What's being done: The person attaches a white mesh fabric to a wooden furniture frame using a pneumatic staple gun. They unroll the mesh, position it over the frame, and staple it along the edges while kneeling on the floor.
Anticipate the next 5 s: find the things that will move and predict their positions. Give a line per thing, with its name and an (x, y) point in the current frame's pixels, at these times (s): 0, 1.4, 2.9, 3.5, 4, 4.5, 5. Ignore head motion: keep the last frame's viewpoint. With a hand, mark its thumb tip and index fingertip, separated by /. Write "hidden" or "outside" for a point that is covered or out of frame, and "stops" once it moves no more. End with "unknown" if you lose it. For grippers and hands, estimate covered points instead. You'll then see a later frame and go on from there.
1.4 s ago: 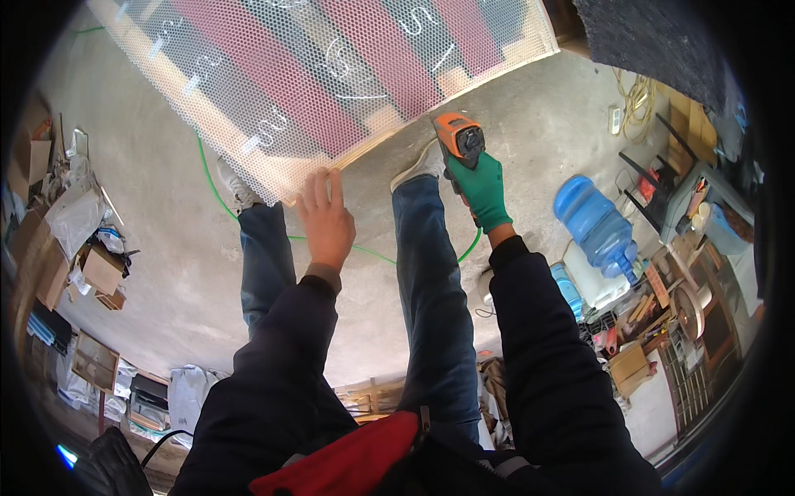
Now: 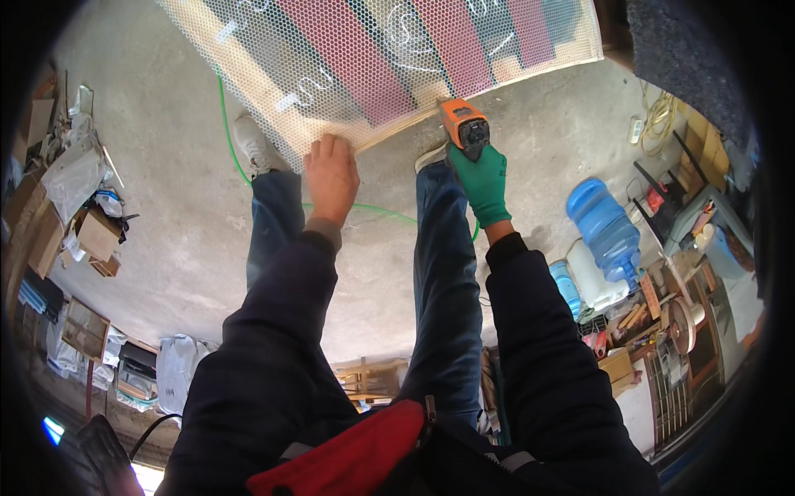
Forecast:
orange pneumatic staple gun: (466, 128) (404, 160) (337, 185) (490, 232) (721, 338) (711, 242) (701, 210)
white mesh fabric sheet: (379, 50) (387, 51) (402, 52) outside stops
left hand: (351, 151)/(348, 150) (343, 165)/(351, 150) (314, 167)/(313, 181) (436, 313)/(445, 312) outside/(600, 453) unknown
right hand: (451, 145)/(458, 147) (395, 181)/(404, 172) (348, 202)/(350, 181) (523, 213)/(478, 200) (716, 296)/(707, 266) (719, 236)/(718, 225) (711, 206)/(708, 192)

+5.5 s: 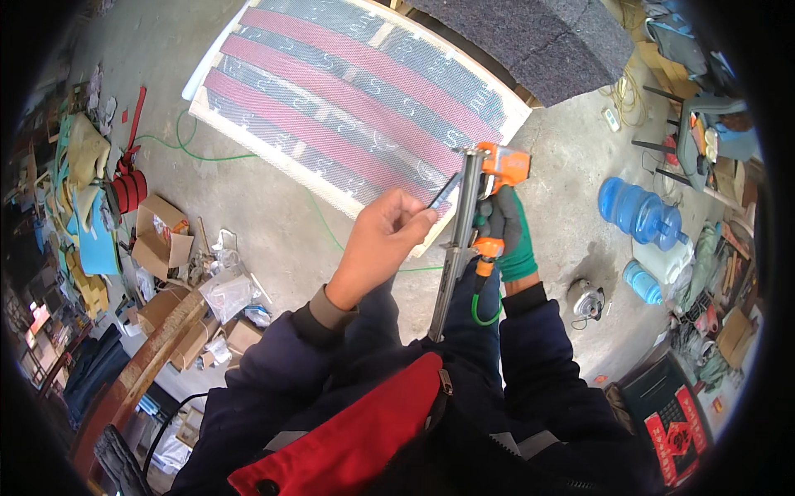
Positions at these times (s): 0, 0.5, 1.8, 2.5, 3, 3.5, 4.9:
orange pneumatic staple gun: (479, 208) (451, 235) (448, 273) (437, 279) (445, 355) (374, 341) (374, 339)
white mesh fabric sheet: (354, 105) (354, 105) (354, 105) (354, 105) (354, 105) (332, 115) (343, 117)
strip of metal staples: (443, 192) (413, 262) hidden hidden hidden hidden hidden
left hand: (430, 214)/(421, 218) (405, 267)/(395, 272) (445, 353)/(454, 313) (419, 343)/(422, 306) (295, 179)/(294, 184) (272, 174)/(272, 178) (273, 128)/(284, 123)
right hand: (503, 188)/(489, 188) (475, 217)/(458, 219) (460, 259)/(454, 264) (446, 266)/(439, 268) (453, 345)/(453, 347) (378, 337)/(378, 342) (378, 333)/(378, 339)

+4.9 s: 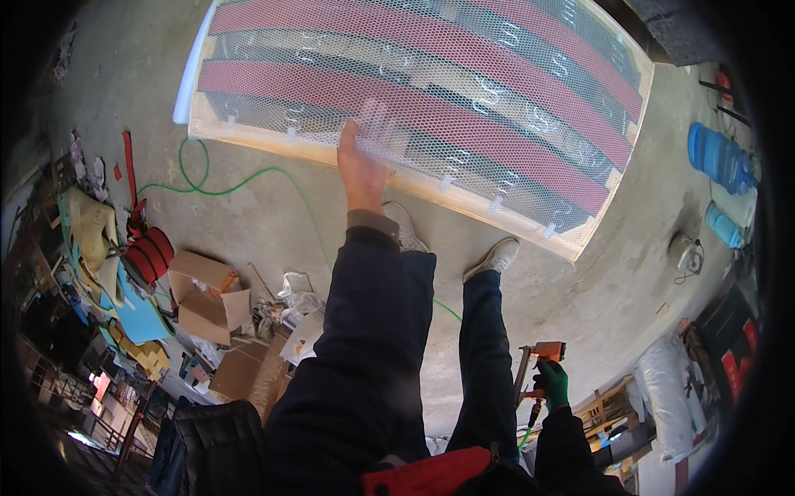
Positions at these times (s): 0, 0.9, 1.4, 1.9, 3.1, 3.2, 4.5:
orange pneumatic staple gun: (537, 370) (533, 372) (532, 363) (542, 361) (477, 360) (467, 360) (417, 224)
white mesh fabric sheet: (429, 87) (439, 81) (429, 84) (423, 69) stops
left hand: (350, 121)/(363, 109) (377, 78)/(384, 70) (369, 148)/(372, 142) (337, 199)/(341, 199) (165, 82)/(174, 81) (152, 75)/(160, 73) unknown
right hand: (541, 362)/(541, 369) (537, 366)/(537, 371) (537, 360)/(538, 363) (545, 360)/(547, 361) (506, 368)/(490, 342) (476, 364)/(466, 344) (420, 219)/(415, 211)

